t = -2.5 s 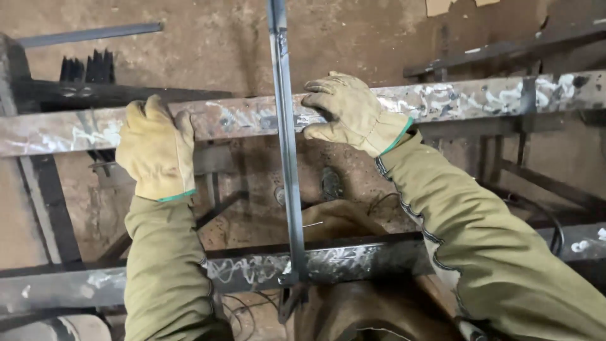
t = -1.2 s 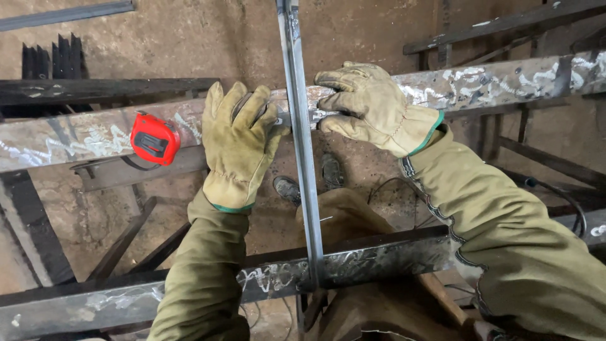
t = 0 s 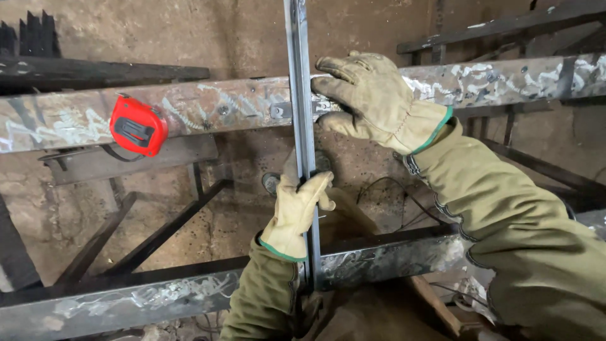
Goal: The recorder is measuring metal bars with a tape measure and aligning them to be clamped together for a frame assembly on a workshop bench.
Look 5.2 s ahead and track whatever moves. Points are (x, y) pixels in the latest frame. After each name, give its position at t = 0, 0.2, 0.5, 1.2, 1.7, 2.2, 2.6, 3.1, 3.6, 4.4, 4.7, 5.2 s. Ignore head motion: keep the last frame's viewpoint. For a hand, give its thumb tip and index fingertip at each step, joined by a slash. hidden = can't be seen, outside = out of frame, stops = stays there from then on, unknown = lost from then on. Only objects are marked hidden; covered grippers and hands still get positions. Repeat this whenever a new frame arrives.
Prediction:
small flat metal plate with holes: (289, 110) (288, 112) (288, 115) (286, 117) (289, 114) (310, 107) (312, 106) (309, 107) (312, 106) stops
left hand: (326, 175)/(304, 140) (326, 176)/(307, 141) (327, 177)/(307, 141) (326, 177)/(304, 141) (282, 135)/(257, 112) (289, 118)/(273, 102) (287, 116)/(274, 97) (286, 117)/(275, 96) (282, 126)/(287, 97) (285, 117)/(278, 92) (284, 117)/(275, 97) (285, 117)/(272, 99)
right hand: (326, 128)/(320, 82) (325, 124)/(321, 83) (324, 128)/(321, 86) (328, 120)/(321, 96) (329, 121)/(326, 96) (328, 116)/(325, 93) (327, 119)/(324, 89) (321, 122)/(315, 83) (327, 120)/(319, 87) (326, 122)/(321, 88) (330, 120)/(328, 90) (326, 121)/(327, 93)

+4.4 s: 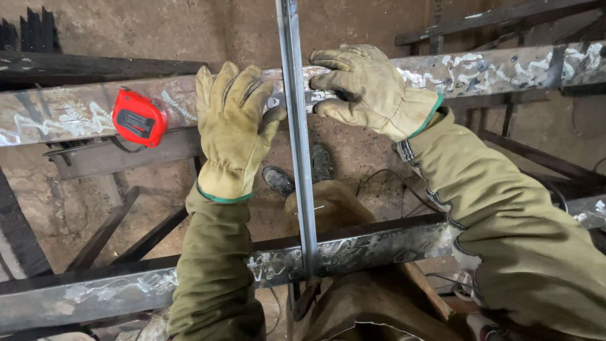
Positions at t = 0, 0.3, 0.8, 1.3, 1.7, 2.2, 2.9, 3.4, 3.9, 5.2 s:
long steel bar: (298, 129) (298, 129) (298, 129) (298, 129) (298, 129) (298, 129) (298, 129) (295, 141) (299, 154) (302, 158)
small flat metal plate with holes: (305, 98) (308, 97) (306, 97) (304, 106) (295, 141) hidden hidden hidden hidden hidden
left hand: (280, 112)/(273, 87) (280, 112)/(270, 92) (280, 111)/(267, 94) (276, 125)/(262, 106) (241, 291)/(233, 283) (256, 322)/(242, 321) (298, 266)/(274, 241) (289, 207)/(298, 183) (317, 229)/(314, 213) (312, 228)/(317, 213)
right hand: (319, 115)/(314, 82) (324, 113)/(321, 85) (319, 114)/(320, 87) (318, 119)/(320, 90) (348, 189)/(363, 162) (359, 294)/(359, 289) (325, 315)/(343, 271) (341, 193)/(330, 168) (298, 180)/(280, 165) (301, 183)/(285, 167)

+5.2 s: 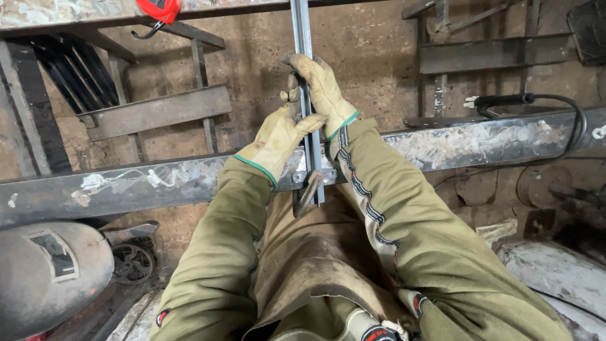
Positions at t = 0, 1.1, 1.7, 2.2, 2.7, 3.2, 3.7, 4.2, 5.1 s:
long steel bar: (304, 52) (303, 78) (304, 82) (302, 68) stops
left hand: (313, 117)/(319, 110) (299, 124)/(307, 108) (307, 130)/(297, 116) (294, 196)/(294, 171) (295, 193)/(293, 175) (295, 192)/(293, 173) (291, 202)/(292, 172) (292, 199)/(293, 175) (295, 193)/(291, 175)
right hand: (301, 61)/(287, 61) (349, 138)/(353, 125) (344, 152)/(355, 138) (336, 189)/(336, 168) (336, 186)/(335, 170) (336, 187)/(336, 168) (334, 198)/(334, 168) (336, 197)/(334, 171) (332, 188)/(332, 171)

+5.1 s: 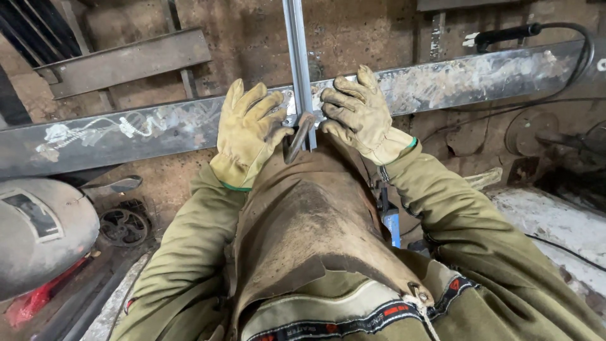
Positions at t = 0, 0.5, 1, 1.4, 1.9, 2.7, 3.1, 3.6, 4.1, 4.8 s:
long steel bar: (297, 47) (297, 47) (297, 47) (297, 47) (297, 47) (297, 47) (297, 47) (297, 47) outside outside
left hand: (287, 134)/(281, 114) (288, 134)/(284, 112) outside outside outside outside outside outside (238, 69)/(221, 54) (218, 170)/(205, 165)
right hand: (327, 128)/(326, 108) (328, 127)/(328, 108) outside outside outside outside outside outside (275, 1)/(292, 28) (295, 7)/(297, 10)

